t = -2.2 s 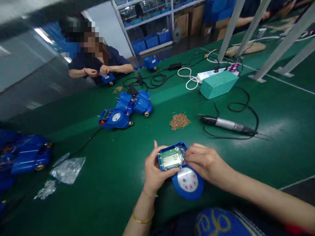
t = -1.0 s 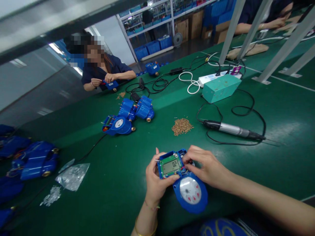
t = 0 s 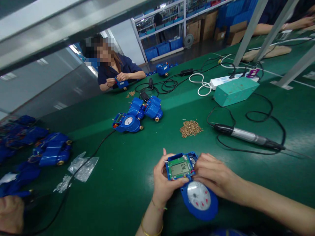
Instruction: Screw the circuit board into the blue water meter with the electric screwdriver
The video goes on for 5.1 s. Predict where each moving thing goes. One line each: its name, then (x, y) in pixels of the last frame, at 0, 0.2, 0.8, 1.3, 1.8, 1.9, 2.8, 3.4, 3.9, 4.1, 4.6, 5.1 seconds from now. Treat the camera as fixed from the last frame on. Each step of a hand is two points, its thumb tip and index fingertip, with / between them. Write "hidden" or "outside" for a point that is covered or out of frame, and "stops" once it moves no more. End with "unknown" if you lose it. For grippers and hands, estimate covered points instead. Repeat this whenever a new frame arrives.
blue water meter: (195, 189) (195, 189) (195, 189) (195, 188) (198, 191) (199, 191) (198, 189) (200, 191) (205, 192) (205, 192) (204, 194) (201, 194)
green circuit board with LCD: (179, 168) (179, 169) (179, 168) (178, 167) (185, 174) (187, 174) (192, 171) (197, 170) (204, 168) (204, 167) (202, 168) (200, 170)
left hand: (191, 180)/(178, 158) (190, 180)/(178, 158) (191, 180)/(178, 158) (190, 179)/(177, 157) (197, 188)/(183, 160) (200, 189)/(185, 161) (202, 184)/(189, 159) (207, 186)/(192, 158) (209, 186)/(196, 162) (208, 183)/(195, 160) (208, 185)/(194, 160) (209, 187)/(198, 159)
right hand: (195, 178)/(197, 184) (196, 178)/(195, 182) (198, 179)/(198, 185) (193, 166)/(194, 173) (193, 159)/(192, 165) (194, 159)/(194, 166) (199, 162)/(199, 168) (193, 171)/(192, 165) (205, 174)/(199, 162) (206, 177)/(199, 163) (203, 178)/(198, 163) (203, 176)/(195, 158)

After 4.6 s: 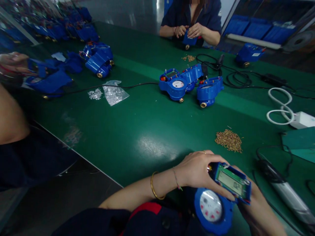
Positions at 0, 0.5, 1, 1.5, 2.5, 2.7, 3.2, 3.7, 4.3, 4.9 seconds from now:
blue water meter: (215, 199) (217, 200) (218, 194) (219, 194) (221, 194) (223, 196) (223, 198) (223, 200) (224, 201) (222, 198)
green circuit board with LCD: (232, 182) (231, 183) (226, 175) (226, 175) (225, 174) (227, 175) (229, 178) (229, 181) (231, 182) (229, 183)
left hand: (233, 201)/(232, 171) (238, 206)/(240, 174) (232, 195)/(230, 168) (229, 191)/(228, 166) (224, 188)/(225, 164) (227, 189)/(227, 165) (228, 198)/(232, 165) (229, 196)/(233, 170) (227, 196)/(232, 170) (224, 199)/(229, 170)
right hand: (223, 189)/(222, 173) (237, 193)/(223, 166) (247, 197)/(249, 188) (255, 201)/(245, 190) (248, 200)/(247, 188) (247, 198)/(245, 188) (243, 199)/(251, 183) (255, 203)/(248, 186) (243, 198)/(242, 193) (245, 154)/(239, 152)

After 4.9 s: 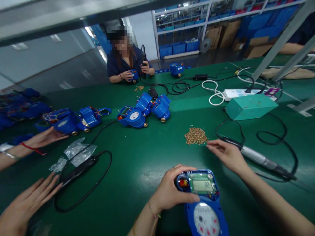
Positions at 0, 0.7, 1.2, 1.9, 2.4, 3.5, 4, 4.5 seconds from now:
blue water meter: (203, 205) (201, 206) (200, 208) (197, 202) (198, 206) (200, 201) stops
pinch of small brass screws: hidden hidden (189, 134) (196, 145) (183, 164) (192, 155) (195, 156) (195, 156)
right hand: (208, 146)/(206, 144) (183, 138)/(184, 135) (189, 136)/(194, 135) (203, 144)/(206, 146) (191, 163)/(196, 165) (197, 157)/(196, 158) (255, 157)/(250, 147) unknown

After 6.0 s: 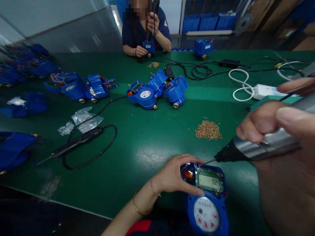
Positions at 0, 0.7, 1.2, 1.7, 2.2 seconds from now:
silver and black electric screwdriver: (276, 142) (242, 133) hidden (271, 140) (284, 136)
left hand: (208, 199)/(206, 166) (207, 200)/(205, 166) (209, 201)/(207, 167) (207, 201)/(206, 166) (192, 165)/(199, 148)
right hand: (270, 112)/(287, 90) (218, 126)/(240, 108) (202, 145)/(217, 128) unknown

